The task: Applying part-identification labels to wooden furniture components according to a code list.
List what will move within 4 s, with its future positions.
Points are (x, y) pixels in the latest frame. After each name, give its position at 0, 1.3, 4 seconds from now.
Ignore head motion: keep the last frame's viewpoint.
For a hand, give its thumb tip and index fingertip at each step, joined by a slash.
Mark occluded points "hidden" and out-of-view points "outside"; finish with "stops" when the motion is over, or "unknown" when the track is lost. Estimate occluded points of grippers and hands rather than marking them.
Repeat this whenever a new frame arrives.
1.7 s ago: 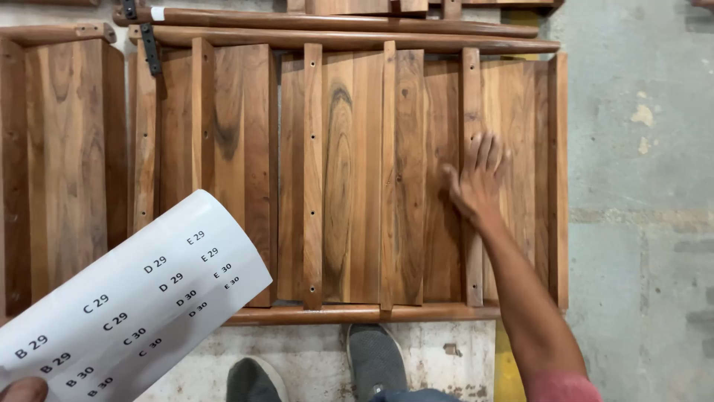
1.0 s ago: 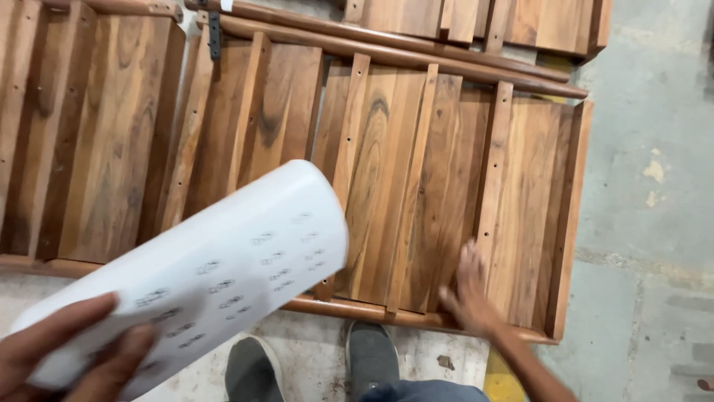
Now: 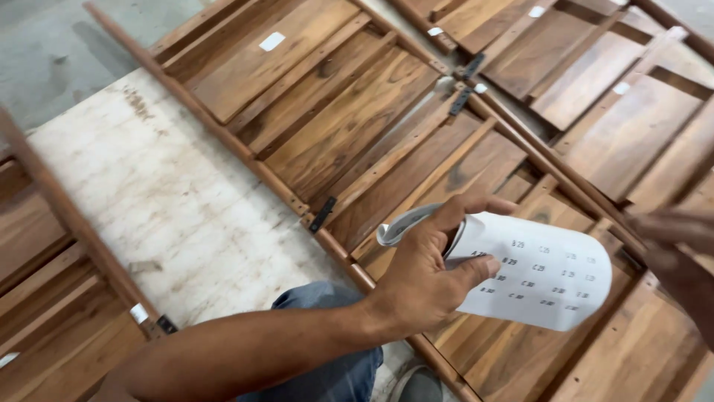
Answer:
curled white sheet of code labels: (519, 268) (490, 235) (432, 253)
left hand: (498, 265)/(511, 210) (467, 252)/(526, 201) (409, 246)/(407, 206)
right hand: (648, 254)/(643, 229) (489, 252)/(494, 233) outside

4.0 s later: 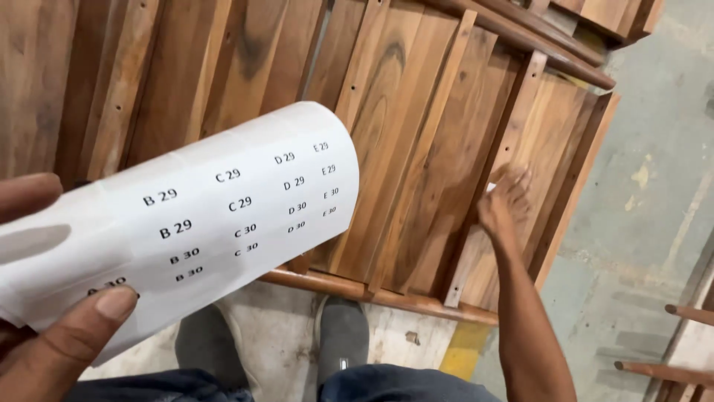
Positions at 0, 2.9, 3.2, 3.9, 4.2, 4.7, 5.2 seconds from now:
curled white sheet of code labels: (195, 229) hidden hidden (415, 326) (364, 328) (445, 193) (315, 157)
small white code label: (491, 188) (641, 153) stops
small white code label: hidden hidden hidden hidden hidden outside (583, 118)
right hand: (490, 181)/(527, 156) outside (447, 165)/(473, 115) (436, 275)/(425, 220) (401, 294)/(383, 265) (491, 160)/(500, 156) (476, 106)/(469, 105)

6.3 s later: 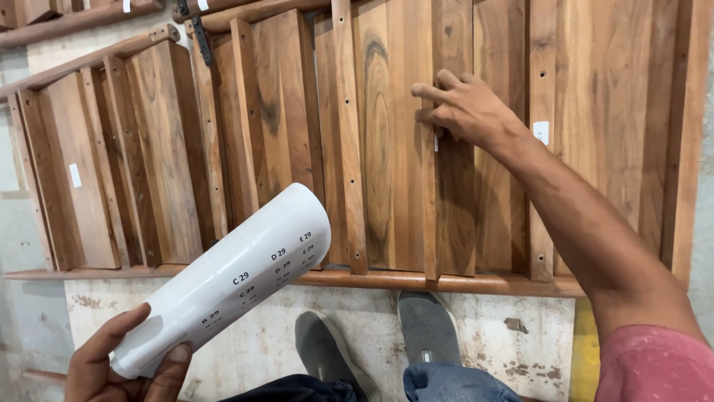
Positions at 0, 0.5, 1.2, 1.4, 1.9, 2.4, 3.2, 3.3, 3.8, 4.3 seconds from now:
curled white sheet of code labels: (226, 279) (235, 291) (240, 292) (246, 284) (238, 290) (242, 292) (247, 292) (250, 289) (247, 292) (189, 301)
left hand: (178, 342)/(137, 314) (184, 349)/(143, 318) (189, 351)/(150, 319) (191, 348)/(155, 315) (180, 353)/(140, 319) (185, 351)/(149, 316) (192, 347)/(160, 315) (195, 346)/(163, 312) (186, 361)/(156, 321) (132, 378)/(92, 332)
right hand: (439, 118)/(417, 117) (451, 156)/(428, 145) (454, 144)/(430, 151) (457, 138)/(431, 144) (453, 165)/(431, 144) (454, 164)/(434, 153) (460, 154)/(436, 160) (459, 152)/(436, 161) (453, 173)/(434, 158) (446, 166)/(424, 161)

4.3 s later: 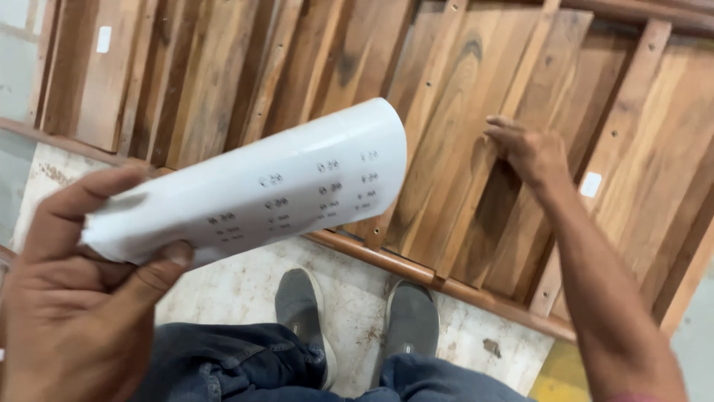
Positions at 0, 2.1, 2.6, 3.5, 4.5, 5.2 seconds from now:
curled white sheet of code labels: (257, 188) (63, 355) (89, 318) (54, 360) (61, 351) (87, 360)
left hand: (182, 250)/(145, 184) (104, 369)/(47, 339) (120, 349)/(52, 339) (85, 385)/(15, 365) (92, 372)/(32, 346) (85, 368)/(41, 330)
right hand: (506, 146)/(487, 134) outside/(345, 296) (106, 342)/(80, 320) (97, 370)/(52, 362) (105, 365)/(73, 357) (125, 342)/(85, 335)

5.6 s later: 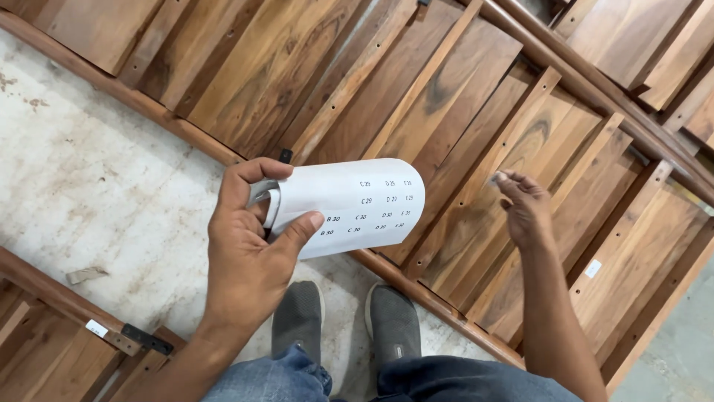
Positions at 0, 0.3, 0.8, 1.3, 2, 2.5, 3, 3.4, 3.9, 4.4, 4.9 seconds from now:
curled white sheet of code labels: (340, 207) (352, 204) (357, 204) (360, 198) (350, 194) (343, 191) (353, 192) (350, 197) (346, 201) (230, 214) (144, 300)
small white code label: (493, 179) (484, 185) (482, 191) (486, 186) (466, 199) stops
left hand: (317, 215)/(288, 171) (324, 215)/(296, 171) (329, 213)/(301, 169) (329, 209)/(301, 167) (318, 208)/(286, 168) (312, 204)/(277, 165) (320, 211)/(284, 170) (319, 206)/(281, 166) (317, 210)/(275, 169) (196, 234)/(102, 213) (77, 347)/outside
right hand: (505, 177)/(506, 172) (486, 185)/(484, 182) (478, 190)/(483, 191) (481, 190)/(509, 183) (483, 192)/(502, 162) (487, 178)/(505, 148) (478, 178)/(501, 146) (484, 195)/(486, 160) (465, 189)/(484, 157) (407, 213)/(431, 170) (387, 120)/(442, 96)

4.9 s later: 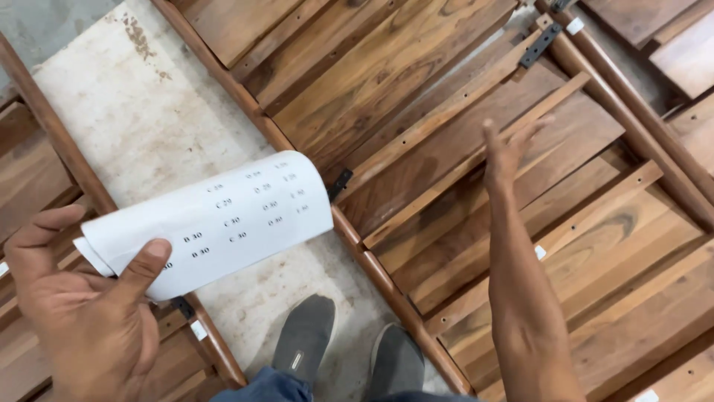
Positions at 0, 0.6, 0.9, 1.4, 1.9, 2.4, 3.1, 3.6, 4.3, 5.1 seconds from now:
curled white sheet of code labels: (212, 223) (357, 216) (354, 259) (348, 253) (320, 201) (319, 195) (330, 196) stops
small white code label: hidden hidden hidden hidden (461, 176) (454, 144) (449, 148) (446, 150) hidden hidden
left hand: (156, 243)/(79, 215) (292, 224)/(221, 171) (318, 279)/(289, 253) (302, 311)/(335, 276) (275, 246)/(262, 193) (262, 232)/(236, 177) (266, 233)/(252, 177) (268, 231)/(253, 173) (269, 233)/(252, 173) (275, 230)/(256, 174)
right hand: (471, 126)/(539, 117) (411, 304)/(405, 269) (418, 262)/(424, 214) (398, 271)/(393, 240) (473, 179)/(472, 173) (467, 140)/(476, 106) (451, 152)/(447, 127) (466, 134)/(449, 124) stops

